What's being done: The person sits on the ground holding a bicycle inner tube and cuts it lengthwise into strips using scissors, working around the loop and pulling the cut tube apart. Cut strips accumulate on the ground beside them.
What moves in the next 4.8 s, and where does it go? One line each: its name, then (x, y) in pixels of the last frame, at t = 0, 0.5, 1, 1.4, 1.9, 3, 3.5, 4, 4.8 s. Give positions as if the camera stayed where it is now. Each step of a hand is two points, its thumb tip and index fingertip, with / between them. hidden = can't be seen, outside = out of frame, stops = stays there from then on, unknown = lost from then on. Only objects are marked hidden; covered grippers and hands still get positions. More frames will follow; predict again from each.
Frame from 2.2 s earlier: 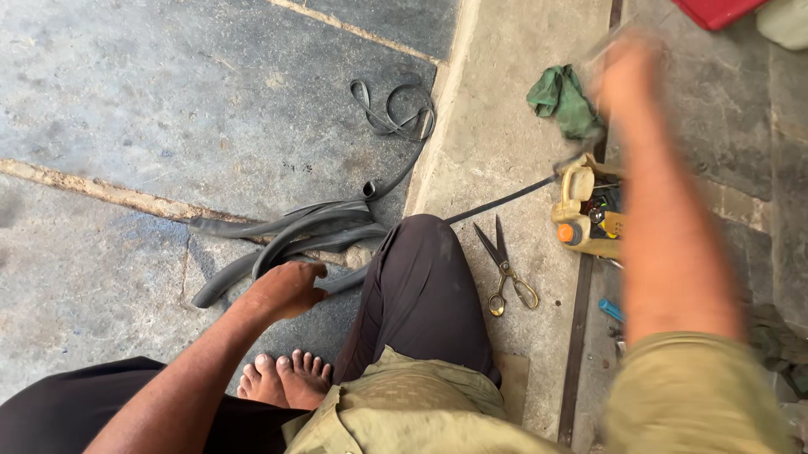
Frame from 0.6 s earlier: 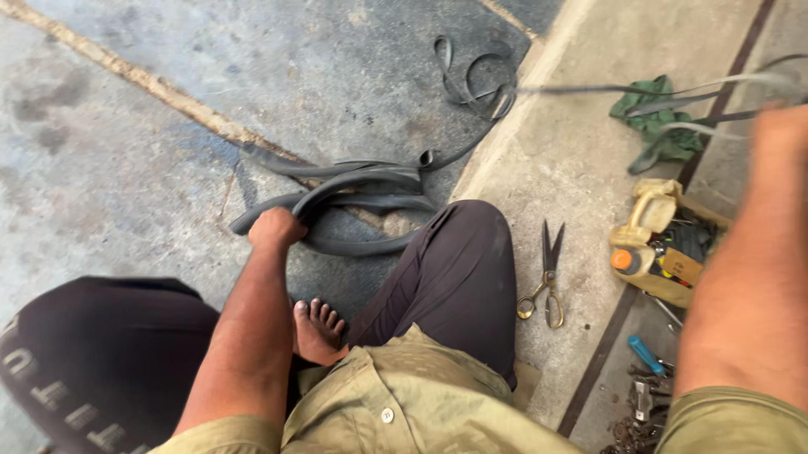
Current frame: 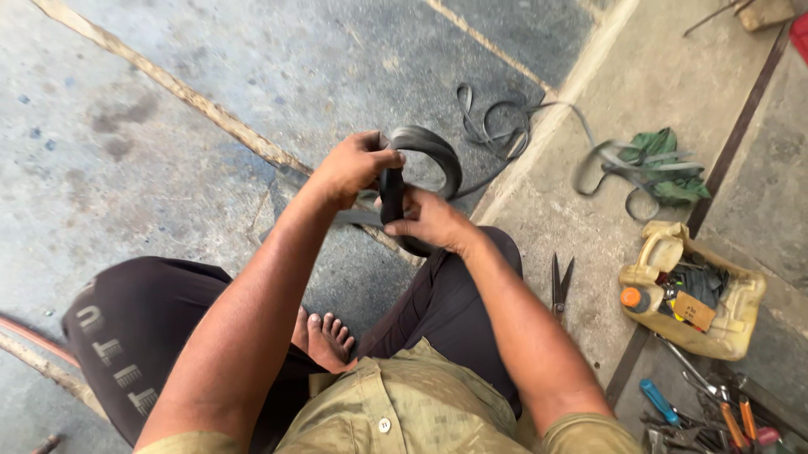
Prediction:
black rubber inner tube: (394, 183) (404, 183) (439, 148) (444, 186) (395, 171) (385, 197) (396, 174) (380, 193) (407, 177)
left hand: (416, 146)/(409, 146) (370, 121)/(357, 127) (441, 213)/(419, 188) (448, 227)/(456, 214) (375, 133)/(389, 111) (383, 157)/(390, 161) (404, 203)/(405, 187) (373, 161)/(378, 169) (399, 201)/(411, 173)
right hand: (366, 229)/(360, 187) (404, 161)/(381, 140) (480, 113)/(442, 92) (463, 76)/(418, 101) (394, 205)/(394, 184) (387, 229)/(376, 213) (413, 159)/(408, 149) (379, 223)/(370, 218) (420, 182)/(424, 156)

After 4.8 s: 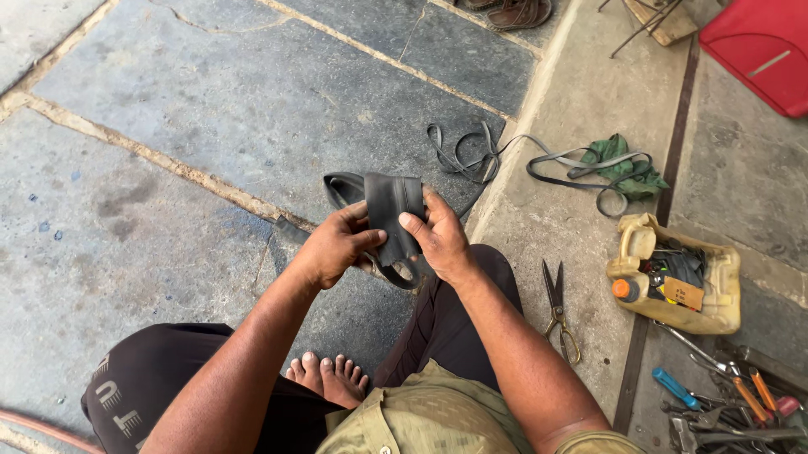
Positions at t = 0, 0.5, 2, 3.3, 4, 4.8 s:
black rubber inner tube: (389, 212) (376, 223) (379, 200) (399, 209) (400, 210) (403, 219)
brass-handled scissors: (558, 313) (558, 313) (478, 276) (392, 279) stops
left hand: (385, 235)/(393, 208) (367, 228)/(371, 212) (361, 198)/(361, 184) (391, 217)/(398, 199) (389, 220)/(394, 202) (390, 234)/(392, 216)
right hand: (402, 215)/(402, 191) (455, 215)/(458, 210) (473, 311)/(481, 287) (404, 307)/(416, 295) (407, 307)/(418, 304) (401, 307)/(412, 304)

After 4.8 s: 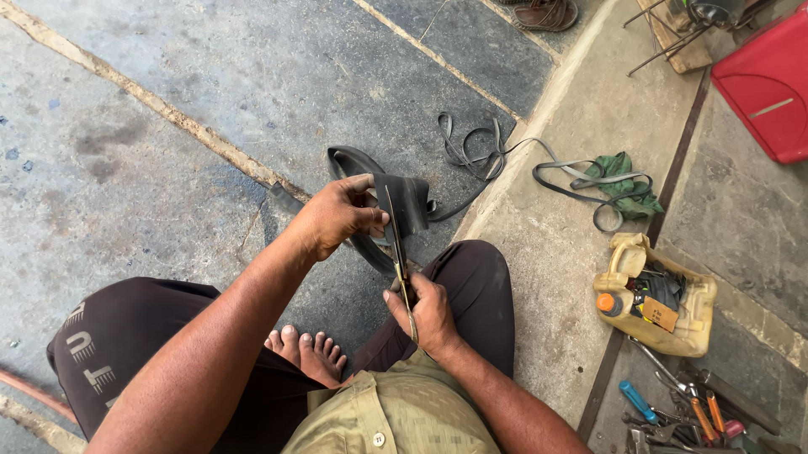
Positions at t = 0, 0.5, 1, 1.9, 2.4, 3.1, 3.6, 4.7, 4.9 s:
black rubber inner tube: (401, 204) (403, 210) (398, 208) (396, 206) (390, 201) (389, 201) (391, 203) (383, 188) (394, 204)
left hand: (386, 218)/(390, 200) (383, 220)/(392, 198) (378, 207)/(387, 191) (375, 215)/(386, 185) (373, 207)/(382, 188) (376, 208)/(384, 185) (377, 219)/(389, 193) (370, 201)/(380, 175) (378, 219)/(389, 189)

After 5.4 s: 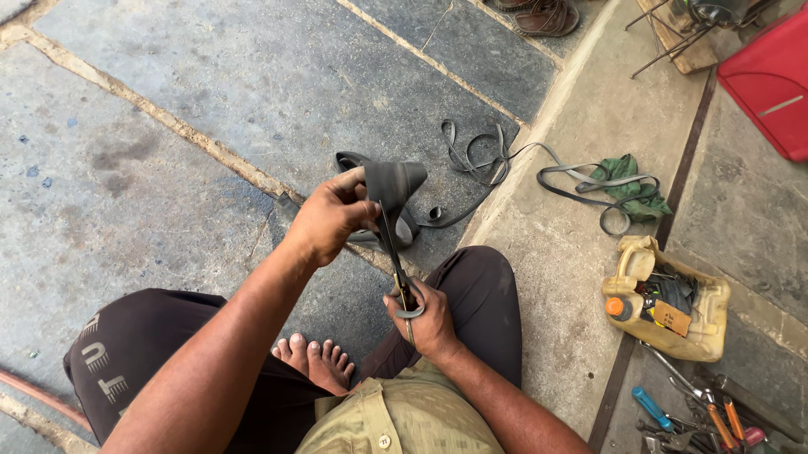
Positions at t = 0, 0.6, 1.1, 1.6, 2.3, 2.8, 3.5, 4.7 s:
black rubber inner tube: (391, 192) (393, 198) (403, 201) (404, 200) (404, 203) (397, 195) (401, 198) (393, 194)
left hand: (378, 210)/(387, 176) (381, 211)/(389, 181) (388, 224)/(396, 188) (391, 227)/(401, 187) (391, 226)/(397, 207) (383, 216)/(392, 190) (388, 219)/(396, 185) (382, 206)/(388, 184)

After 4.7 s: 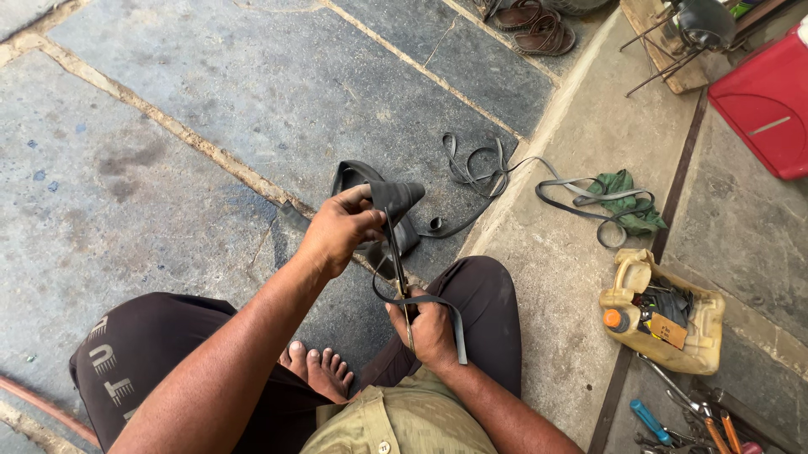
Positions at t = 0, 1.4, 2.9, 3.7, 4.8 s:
black rubber inner tube: (394, 204) (390, 208) (365, 187) (381, 204) (381, 212)
brass-handled scissors: (400, 282) (396, 283) (393, 287) (384, 272) (381, 280)
left hand: (384, 216)/(389, 194) (381, 223)/(387, 212) (354, 193)/(362, 163) (370, 227)/(372, 188) (361, 211)/(367, 195)
right hand: (389, 305)/(399, 308) (385, 310)/(394, 306) (382, 324)/(389, 313) (364, 299)/(375, 292) (367, 305)/(378, 303)

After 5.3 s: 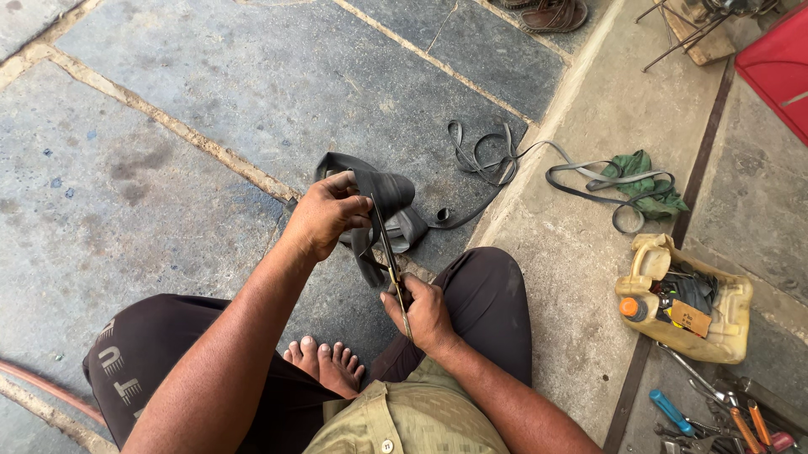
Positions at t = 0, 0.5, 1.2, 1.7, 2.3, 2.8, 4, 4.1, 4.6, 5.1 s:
left hand: (368, 201)/(374, 183) (375, 219)/(381, 200) (375, 215)/(379, 204) (374, 217)/(378, 206) (365, 204)/(372, 197) (375, 218)/(379, 191) (372, 215)/(379, 196) (369, 210)/(376, 196) (373, 216)/(380, 200) (375, 218)/(378, 211)

